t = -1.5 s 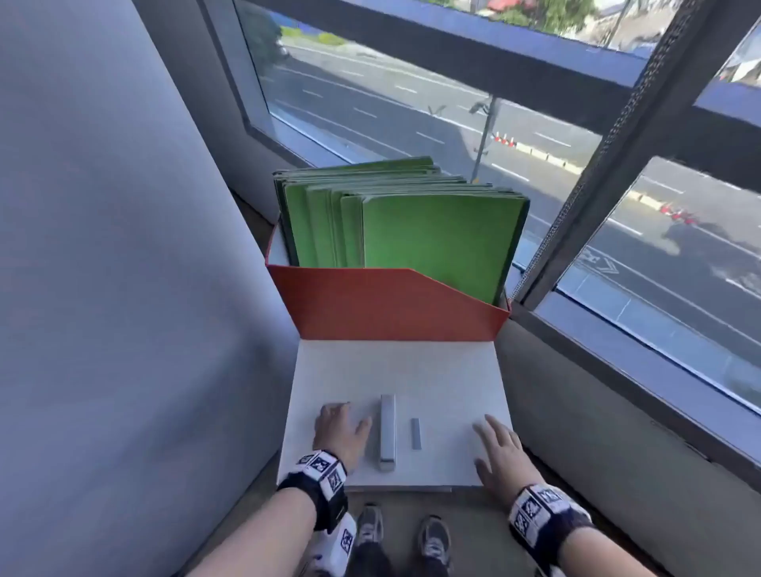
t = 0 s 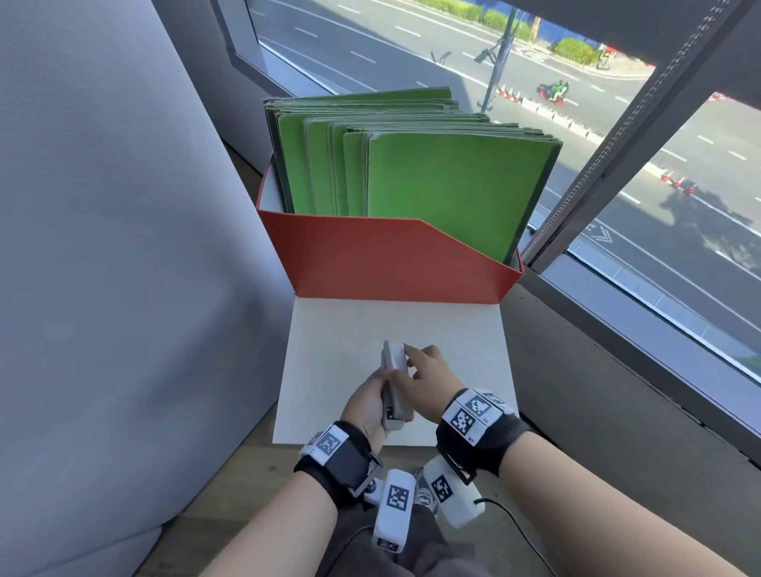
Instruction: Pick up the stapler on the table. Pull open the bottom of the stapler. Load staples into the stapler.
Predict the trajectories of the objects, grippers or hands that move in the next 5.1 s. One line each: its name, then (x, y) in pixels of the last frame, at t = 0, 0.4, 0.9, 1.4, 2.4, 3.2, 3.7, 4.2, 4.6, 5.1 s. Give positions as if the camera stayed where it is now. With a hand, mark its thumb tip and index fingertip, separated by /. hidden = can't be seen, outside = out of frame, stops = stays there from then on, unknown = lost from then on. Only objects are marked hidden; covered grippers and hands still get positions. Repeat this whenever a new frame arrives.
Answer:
light grey stapler: (395, 382) (398, 381) (386, 389) (393, 379) (383, 363) (393, 354) stops
strip of staples: (417, 395) (417, 395) (417, 395) (417, 395) hidden (401, 345) (398, 343) (397, 345) (392, 353) (388, 381)
left hand: (389, 365)/(411, 366) (387, 366)/(413, 366) (378, 384)/(398, 386) (382, 393)/(400, 385) (377, 376)/(386, 352) (387, 363)/(398, 340) (385, 362)/(397, 342) (387, 362)/(396, 340) (384, 363)/(396, 342) (380, 356)/(387, 334)
right hand: (388, 367)/(396, 363) (393, 398)/(407, 343) (405, 345)/(418, 362) (396, 298)/(417, 312) (413, 401)/(418, 384) (401, 359)/(404, 342) (399, 354)/(399, 339) (402, 352)/(400, 340) (400, 359)/(394, 346) (392, 375)/(390, 370)

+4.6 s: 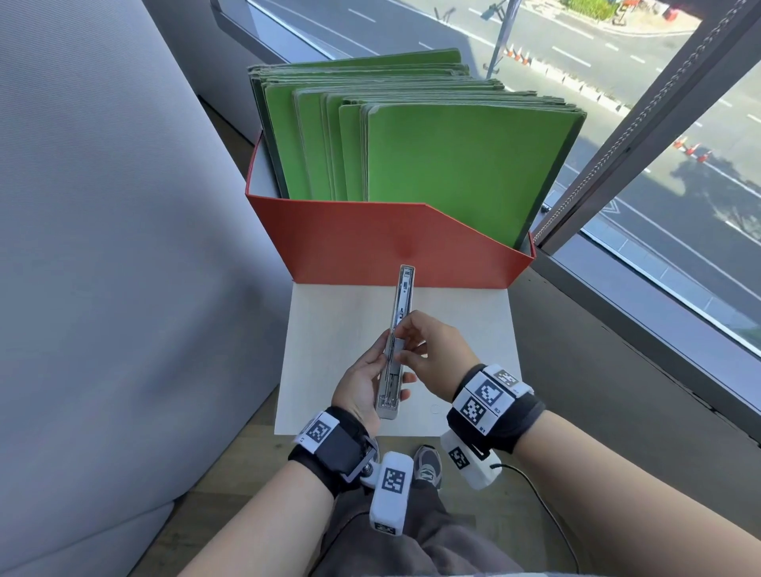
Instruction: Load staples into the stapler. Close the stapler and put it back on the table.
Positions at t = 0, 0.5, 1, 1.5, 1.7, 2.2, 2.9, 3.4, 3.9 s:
light grey stapler: (395, 346) (393, 343) (392, 349) (396, 358) (395, 356) (397, 358) (401, 355) (389, 344) (322, 316)
strip of staples: (396, 349) (392, 378) hidden hidden hidden hidden hidden hidden hidden
left hand: (388, 356)/(399, 333) (383, 348)/(390, 324) (385, 360)/(396, 337) (387, 365)/(399, 348) (390, 361)/(400, 345) (393, 323)/(410, 335) (418, 344)/(404, 321) (399, 331)/(403, 321) (327, 315)/(339, 304)
right hand: (404, 353)/(397, 339) (395, 369)/(393, 363) (423, 301)/(423, 296) (412, 276)/(411, 289) (405, 277)/(404, 278) (394, 390)/(391, 370) (403, 373)/(405, 363) (389, 361)/(390, 351) (322, 331)/(325, 332)

